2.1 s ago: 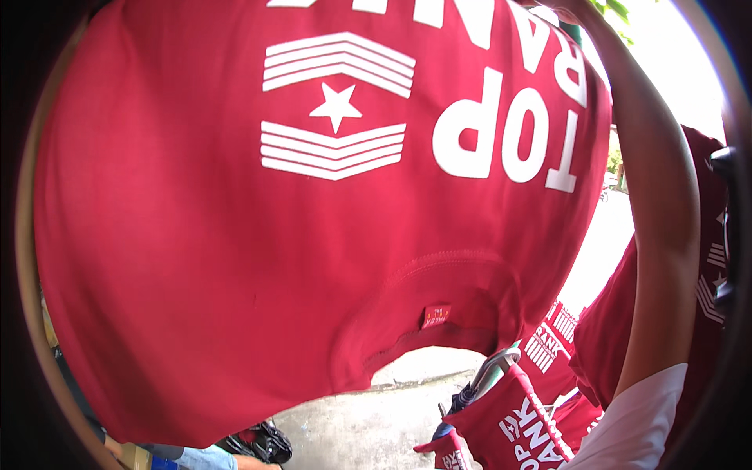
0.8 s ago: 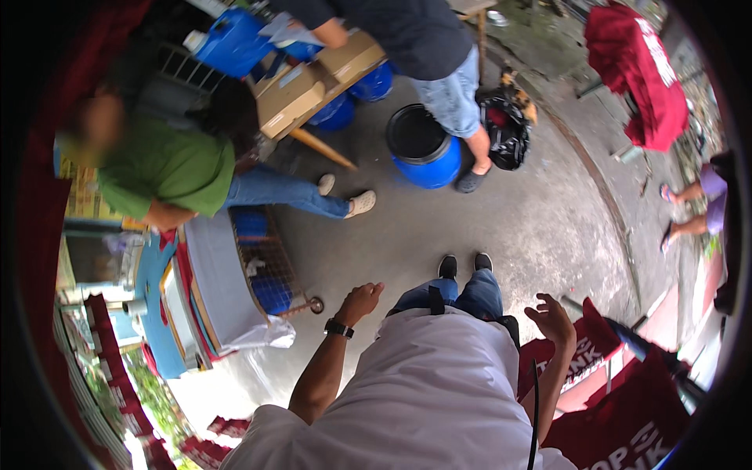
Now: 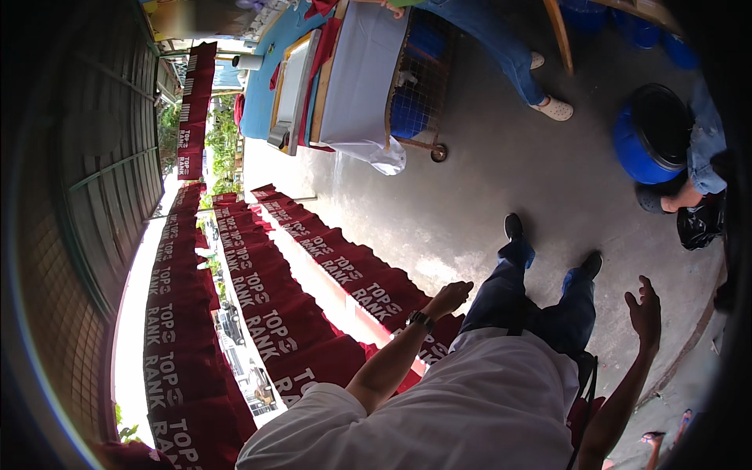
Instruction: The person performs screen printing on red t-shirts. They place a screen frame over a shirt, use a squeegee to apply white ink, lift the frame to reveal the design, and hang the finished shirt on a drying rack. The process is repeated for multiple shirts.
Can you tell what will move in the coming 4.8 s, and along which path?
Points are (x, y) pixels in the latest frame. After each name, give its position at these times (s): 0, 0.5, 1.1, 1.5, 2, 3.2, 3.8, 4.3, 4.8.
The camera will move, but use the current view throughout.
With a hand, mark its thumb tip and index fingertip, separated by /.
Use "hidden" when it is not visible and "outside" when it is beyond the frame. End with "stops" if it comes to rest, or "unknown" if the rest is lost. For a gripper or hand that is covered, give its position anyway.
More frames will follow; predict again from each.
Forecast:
plain red t-shirt: hidden hidden outside outside outside outside (438, 48) (428, 67) (424, 71)
left hand: (467, 295)/(468, 290) (424, 273)/(428, 277) (408, 155)/(415, 156) (334, 41)/(337, 38) outside outside outside outside outside
right hand: (630, 298)/(642, 278) (548, 269)/(563, 249) (564, 262)/(572, 269) (540, 154)/(546, 158) (501, 122)/(514, 128) (411, 30)/outside (418, 37)/(433, 25) (413, 47)/(429, 41) (409, 51)/(425, 49)

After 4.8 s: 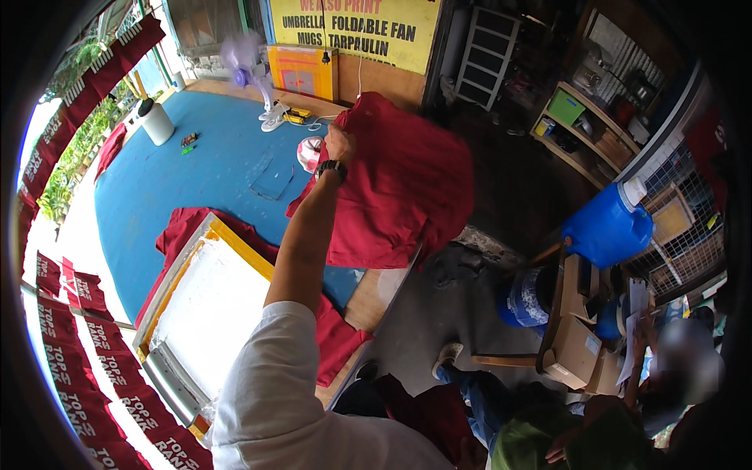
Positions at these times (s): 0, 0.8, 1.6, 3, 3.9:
plain red t-shirt: (432, 414) (438, 429) outside (106, 387) (83, 268)
plain red t-shirt: (394, 182) (451, 250) outside (77, 372) (58, 236)
left hand: (347, 128)/(340, 130) (517, 274)/(515, 280) outside (61, 355)/(61, 350) (34, 207)/(34, 202)
right hand: (462, 429)/(469, 423) (462, 453)/(464, 449) outside (96, 380)/(95, 378) (70, 256)/(74, 255)

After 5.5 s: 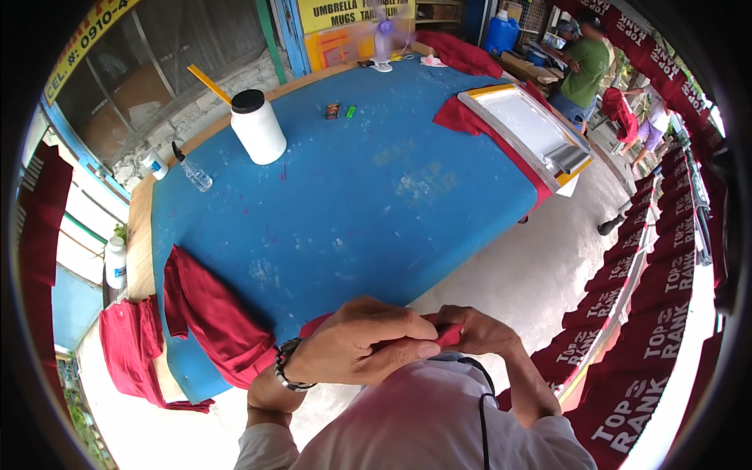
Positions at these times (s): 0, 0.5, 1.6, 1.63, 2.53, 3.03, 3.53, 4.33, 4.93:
plain red t-shirt: (405, 338) (421, 300) (471, 128) (463, 119) (397, 200) (400, 190) (404, 201) (401, 188) (401, 188)
left hand: (429, 349)/(432, 339) (503, 247)/(481, 243) (208, 124)/(199, 141) (209, 95)/(200, 113) (296, 164)/(293, 168) (322, 206)/(299, 194) (353, 304)/(357, 316) (423, 253)/(410, 234) (369, 162)/(329, 155)
right hand: (432, 348)/(429, 333) (492, 328)/(481, 320) (580, 38)/(577, 39) (564, 23)/(561, 24) (415, 114)/(421, 115) (455, 151)/(454, 135) (513, 200)/(520, 211) (437, 246)/(431, 217) (374, 154)/(389, 126)

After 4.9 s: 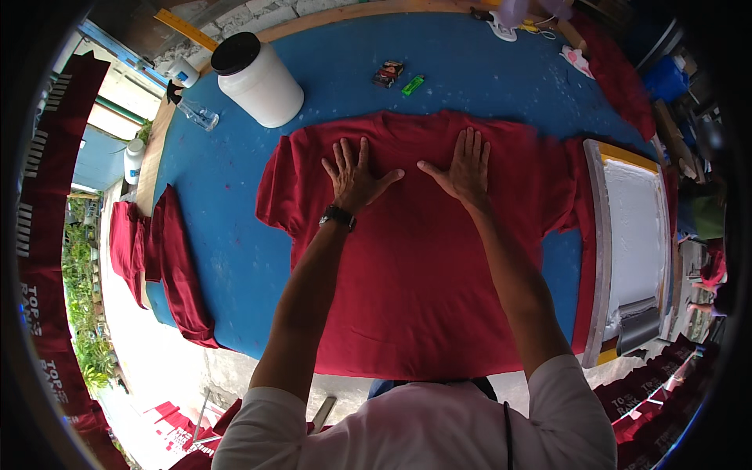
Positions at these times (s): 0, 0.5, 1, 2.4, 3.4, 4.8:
plain red t-shirt: (179, 268) (179, 268) (179, 268) (197, 265) (146, 336) (200, 222)
left hand: (404, 176)/(359, 138) (406, 194)/(381, 167) (366, 349)/(320, 315) (167, 295)/(160, 287) (99, 334)/(99, 316) (120, 181)/(123, 182)
right hand: (418, 165)/(465, 130) (415, 217)/(450, 189) (441, 348)/(502, 318) (178, 261)/(188, 246) (182, 351)/(178, 339) (207, 109)/(222, 105)

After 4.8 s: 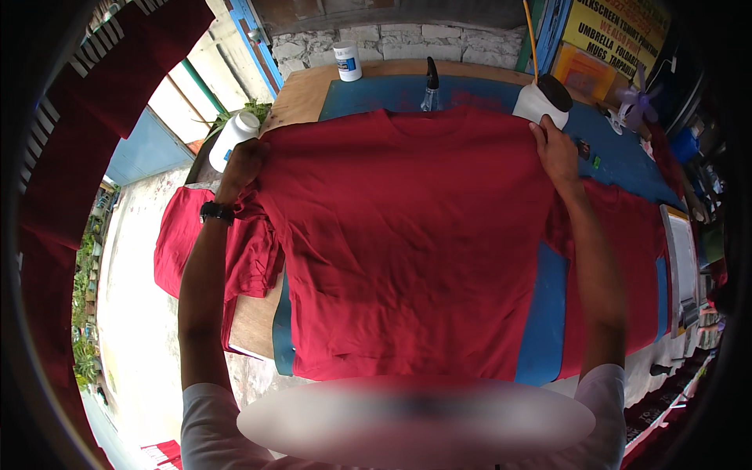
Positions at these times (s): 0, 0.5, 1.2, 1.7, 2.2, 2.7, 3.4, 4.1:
plain red t-shirt: (405, 241) (407, 264) (414, 278) (409, 280) (413, 270) stops
left hand: (266, 145)/(264, 151) (310, 176)/(304, 178) (305, 347)/(294, 346) (296, 345)/(293, 352) (414, 351)/(409, 322) (357, 192)/(340, 173) (356, 204)/(343, 178) (403, 283)/(373, 254)
right hand: (532, 124)/(542, 129) (493, 166)/(499, 163) (507, 370)/(517, 366) (522, 358)/(525, 365) (448, 337)/(458, 312) (474, 209)/(492, 185) unknown

